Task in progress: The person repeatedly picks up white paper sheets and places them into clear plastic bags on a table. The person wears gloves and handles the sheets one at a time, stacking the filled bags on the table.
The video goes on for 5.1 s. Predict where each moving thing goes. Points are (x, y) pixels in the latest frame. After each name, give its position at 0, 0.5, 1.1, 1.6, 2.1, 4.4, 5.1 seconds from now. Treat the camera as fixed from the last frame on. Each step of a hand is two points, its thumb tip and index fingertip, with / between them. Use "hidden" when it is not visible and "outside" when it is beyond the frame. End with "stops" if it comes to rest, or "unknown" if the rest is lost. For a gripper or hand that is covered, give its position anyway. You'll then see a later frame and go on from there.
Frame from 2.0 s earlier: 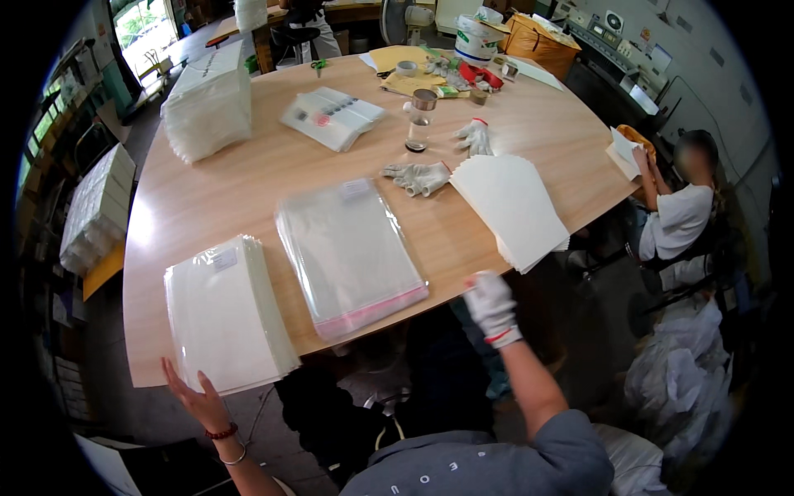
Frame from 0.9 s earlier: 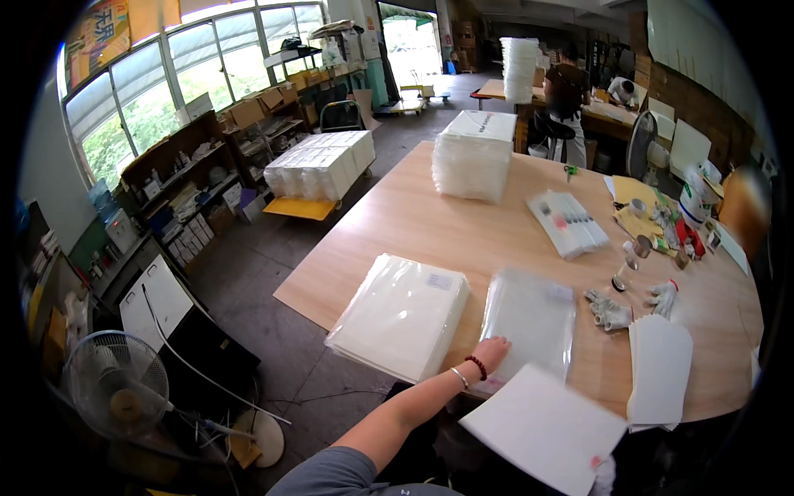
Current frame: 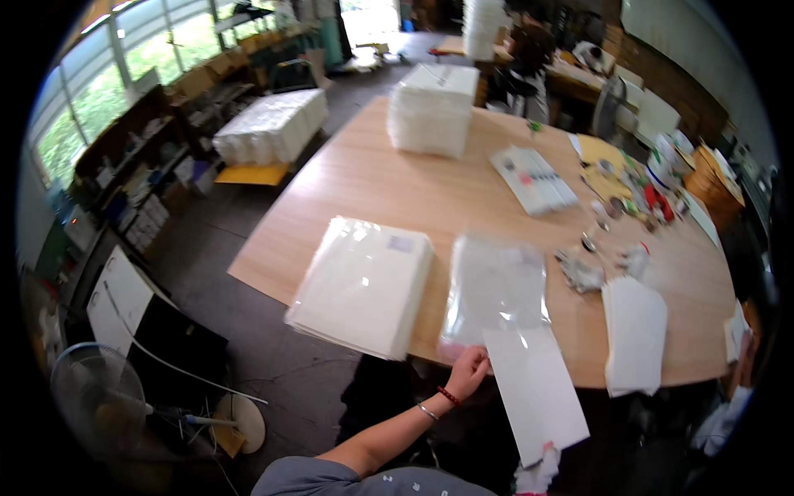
white paper sheet: (536, 389) (514, 340) (511, 326) (510, 328) (511, 326) (353, 280) (353, 280)
clear plastic bag: (500, 295) (512, 339) (512, 326) (511, 331) (513, 328) (353, 280) (353, 280)
white paper sheet: (638, 334) (638, 334) (638, 334) (638, 334) (638, 334) (643, 334) (528, 382)
left hand: (488, 360)/(487, 357) (484, 402)/(486, 402) (447, 386)/(455, 392) (445, 380)/(457, 391) (449, 388)/(453, 382) (467, 331)/(471, 325) (459, 308)/(454, 305)
right hand: (554, 444)/(552, 433) (516, 397)/(512, 397) (453, 394)/(460, 389) (637, 410)/(636, 411) (540, 395)/(541, 390) (655, 370)/(653, 373) (549, 438)/(545, 433)

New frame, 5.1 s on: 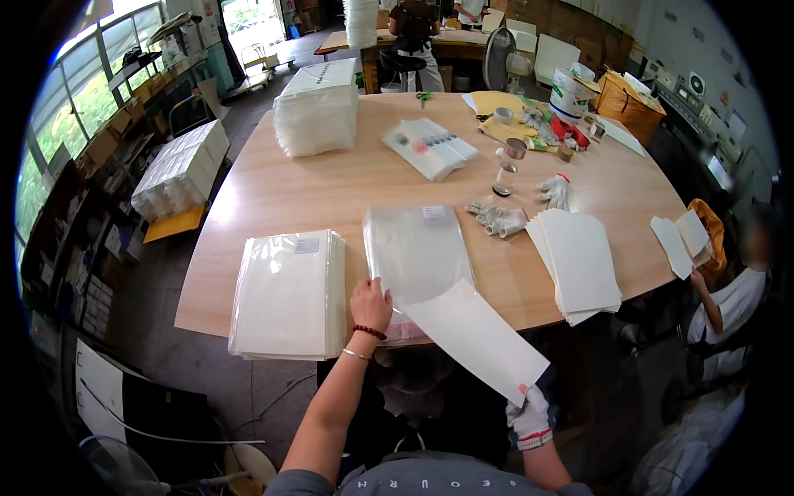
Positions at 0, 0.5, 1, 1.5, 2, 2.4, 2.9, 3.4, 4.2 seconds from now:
white paper sheet: (478, 340) (473, 346) (436, 292) (437, 292) (433, 296) (432, 294) (432, 300) (300, 282) (283, 295)
clear plastic bag: (418, 263) (425, 272) (436, 294) (437, 294) (433, 298) (432, 296) (433, 300) (301, 282) (283, 295)
left hand: (385, 290)/(380, 288) (445, 334)/(443, 323) (445, 369)/(445, 363) (395, 367)/(406, 368) (383, 366)/(392, 367) (397, 369)/(396, 365) (384, 351)/(386, 356) (249, 333)/(249, 325) (352, 337)/(353, 323)
right hand: (525, 385)/(519, 382) (512, 394)/(505, 391) (463, 348)/(457, 346) (400, 372)/(404, 369) (569, 364)/(568, 369) (488, 349)/(489, 347) (484, 339)/(488, 335) (357, 338)/(354, 328) (569, 313)/(577, 303)

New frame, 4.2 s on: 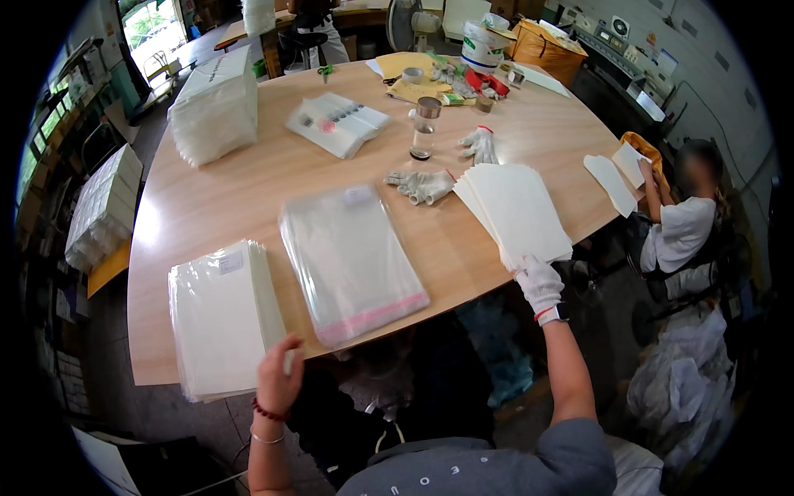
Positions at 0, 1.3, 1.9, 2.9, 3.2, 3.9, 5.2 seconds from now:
white paper sheet: (521, 213) (425, 325) (398, 316) (373, 279) (377, 281) (374, 286) (220, 323)
clear plastic bag: (351, 263) (340, 252) (369, 281) (373, 282) (377, 283) (374, 286) (220, 323)
left hand: (296, 355)/(292, 340) (330, 298)/(333, 303) (411, 352)/(411, 342) (346, 361)/(363, 360) (340, 370)/(339, 360) (340, 357)/(336, 361) (175, 389)/(151, 386)
right hand: (519, 270)/(526, 258) (484, 360)/(476, 355) (440, 356)/(434, 356) (477, 300)/(477, 301) (514, 333)/(514, 330) (439, 313)/(448, 311) (449, 291)/(449, 287)

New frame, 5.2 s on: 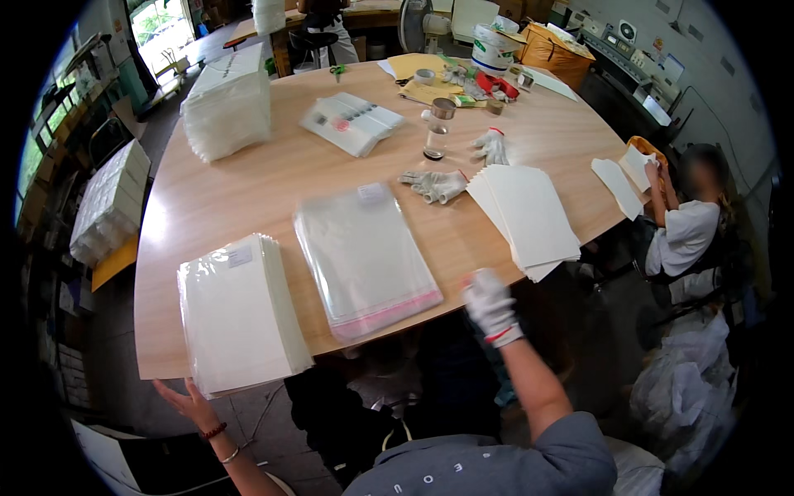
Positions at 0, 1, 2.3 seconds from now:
white paper sheet: (530, 216) (505, 258) (399, 277)
clear plastic bag: (365, 259) (365, 258) (400, 279)
left hand: (183, 382)/(158, 377) (349, 286)/(349, 283) (423, 349)/(426, 345)
right hand: (464, 289)/(464, 285) (553, 294)/(547, 285) (433, 335)/(429, 336)

